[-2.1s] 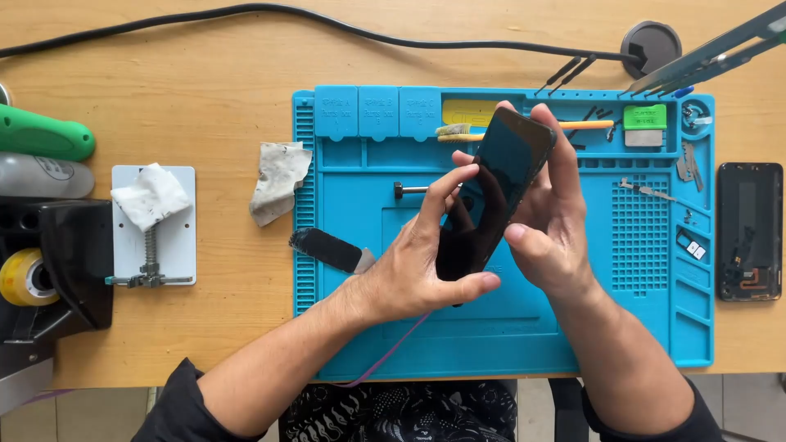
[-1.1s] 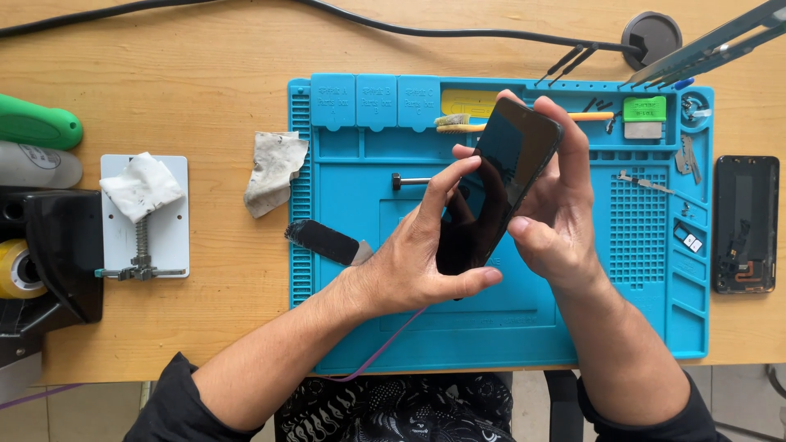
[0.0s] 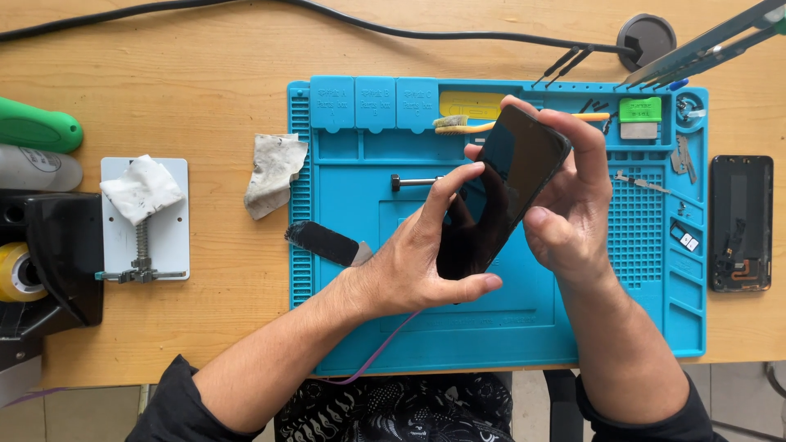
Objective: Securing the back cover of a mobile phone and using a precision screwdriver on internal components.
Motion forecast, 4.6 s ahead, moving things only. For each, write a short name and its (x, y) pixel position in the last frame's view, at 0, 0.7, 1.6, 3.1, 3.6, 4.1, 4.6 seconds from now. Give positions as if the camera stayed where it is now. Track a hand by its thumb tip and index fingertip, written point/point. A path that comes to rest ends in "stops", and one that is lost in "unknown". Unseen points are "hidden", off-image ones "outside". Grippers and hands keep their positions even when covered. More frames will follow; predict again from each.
right hand: (536, 217)/(545, 119) (539, 221)/(545, 128) (548, 210)/(552, 135) stops

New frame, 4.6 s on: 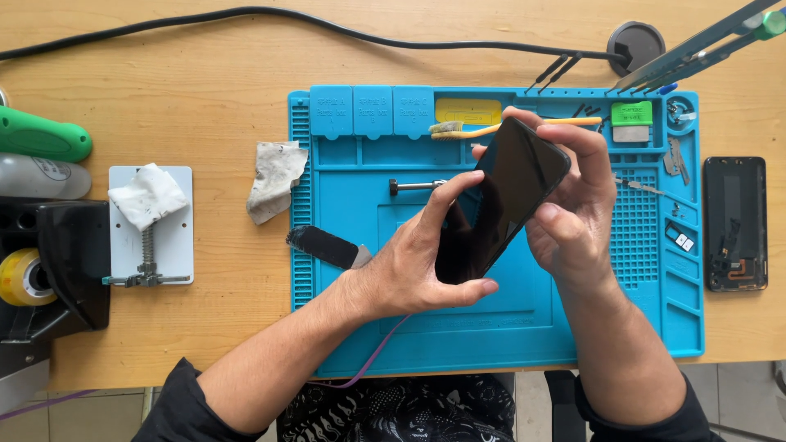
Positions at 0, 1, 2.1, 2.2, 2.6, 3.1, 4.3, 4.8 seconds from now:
black smartphone with exposed battery: (500, 203) (498, 182) (495, 192) (488, 197) (484, 219) (491, 228) (499, 235) (495, 226)
left hand: (491, 286)/(479, 175) (483, 252)/(456, 165) (483, 271)/(473, 169) (473, 275)/(469, 168) (440, 283)/(495, 200) (449, 289)/(503, 215) (455, 293)/(508, 216) (451, 284)/(504, 208)
right hand: (542, 209)/(543, 138) (535, 194)/(554, 126) (592, 178)/(554, 128) (589, 177)/(555, 129) (575, 162)/(560, 127) (575, 165)/(546, 161) (576, 184)/(556, 173) (588, 171)/(548, 141)

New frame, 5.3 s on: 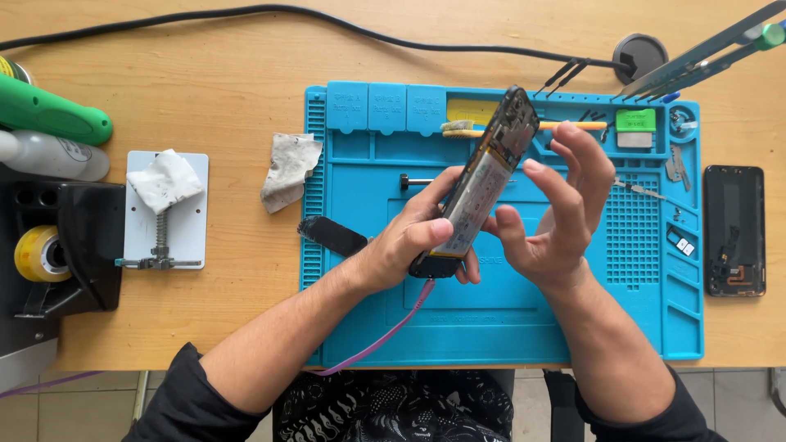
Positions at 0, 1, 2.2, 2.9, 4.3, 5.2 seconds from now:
black smartphone with exposed battery: (479, 187) (468, 178) (280, 306) (166, 417) outside (467, 331)
flat black strip: (334, 236) (334, 236) (334, 236) (334, 236) (334, 236) (341, 264)
left hand: (448, 237)/(493, 175) (456, 196)/(502, 195) (261, 309)/(265, 241) outside/(92, 422) outside/(420, 416) (336, 277)/(352, 242)
right hand: (496, 209)/(529, 161) (536, 171)/(561, 100) unknown

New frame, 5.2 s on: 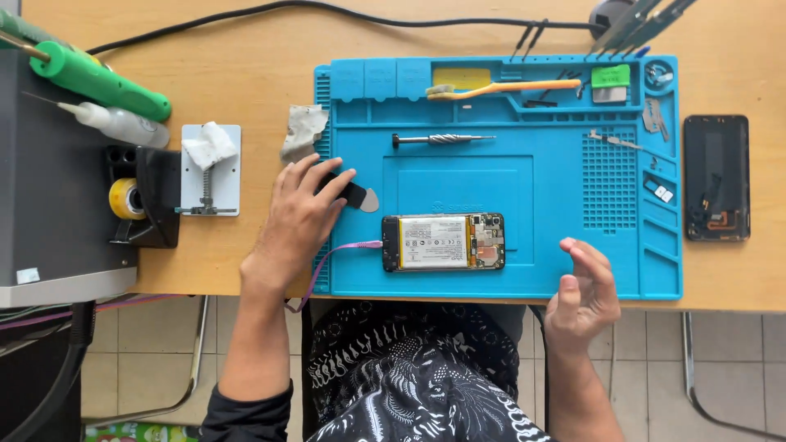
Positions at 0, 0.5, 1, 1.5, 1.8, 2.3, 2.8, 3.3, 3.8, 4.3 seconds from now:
flat black strip: (345, 189) (395, 140) (460, 74) (462, 75) (471, 76) (471, 85) (432, 104) (420, 122) stops
yellow-orange toothbrush: (505, 86) (505, 86) (505, 86) (505, 86) (505, 86) (505, 86) (525, 43) (510, 92) stops
left hand: (343, 203)/(353, 172) (340, 152)/(349, 143) (442, 112)/(447, 95) (432, 98)/(445, 76) (453, 84)/(478, 62) (452, 82)/(468, 66) (434, 74)/(439, 83) (440, 96)/(466, 68) (285, 207)/(274, 216) (360, 220)/(361, 201)
right hand: (567, 273)/(574, 249) (543, 272)/(536, 260) (522, 270)/(517, 256) (508, 269)/(503, 259) (512, 269)/(508, 259) (500, 272)/(497, 258) (498, 274)/(495, 259) (496, 274)/(493, 259) (497, 273)/(494, 260) (494, 267)/(495, 252)

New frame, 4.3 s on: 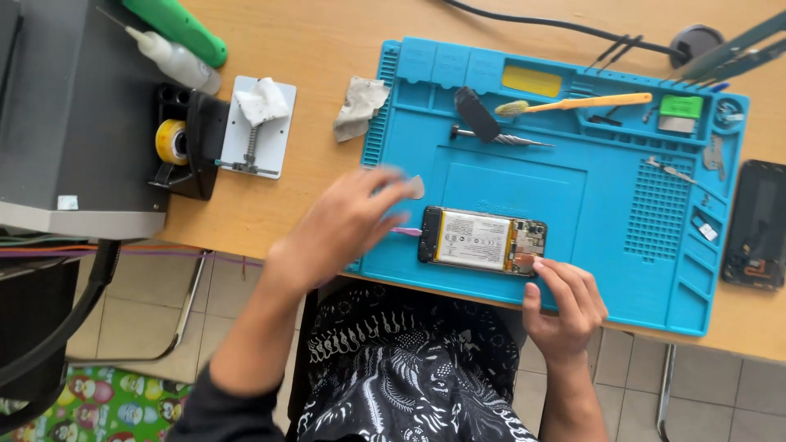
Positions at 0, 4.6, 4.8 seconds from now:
left hand: (405, 208)/(411, 189) (443, 106)/(439, 105) (478, 200)/(489, 175)

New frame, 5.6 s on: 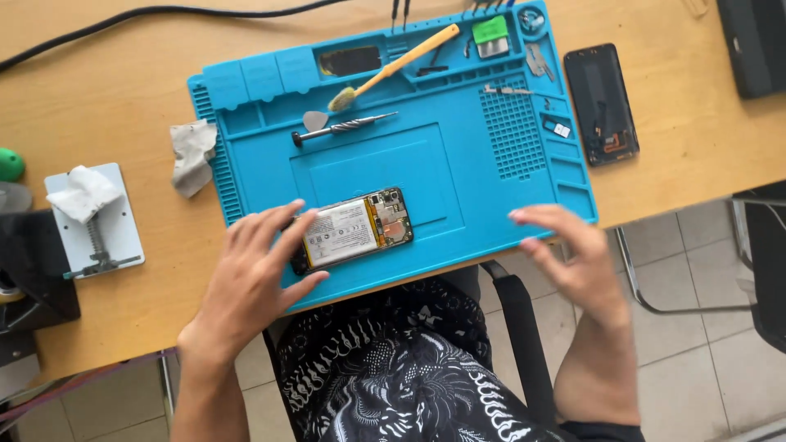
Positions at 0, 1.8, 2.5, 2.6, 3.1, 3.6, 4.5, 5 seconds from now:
black smartphone with exposed battery: (350, 230) (350, 230) (350, 230) (350, 230) (350, 230) (336, 235) (339, 222) (318, 236)
small black plastic bracket: (597, 116) (597, 116) hidden hidden hidden (583, 117) (417, 183) (331, 206)
left hand: (326, 275)/(315, 212) (250, 249)/(226, 218) (273, 285)/(252, 248) (278, 282)/(259, 245) (309, 273)/(294, 230) (310, 270)/(292, 231) (330, 255)/(314, 245) (294, 253)/(274, 230)
right hand: (523, 241)/(515, 217) (652, 107)/(668, 91) (598, 139)/(610, 101) (597, 138)/(607, 100) (593, 136)/(594, 98) (578, 137)/(589, 144) (414, 196)/(412, 181) (338, 200)/(328, 200)

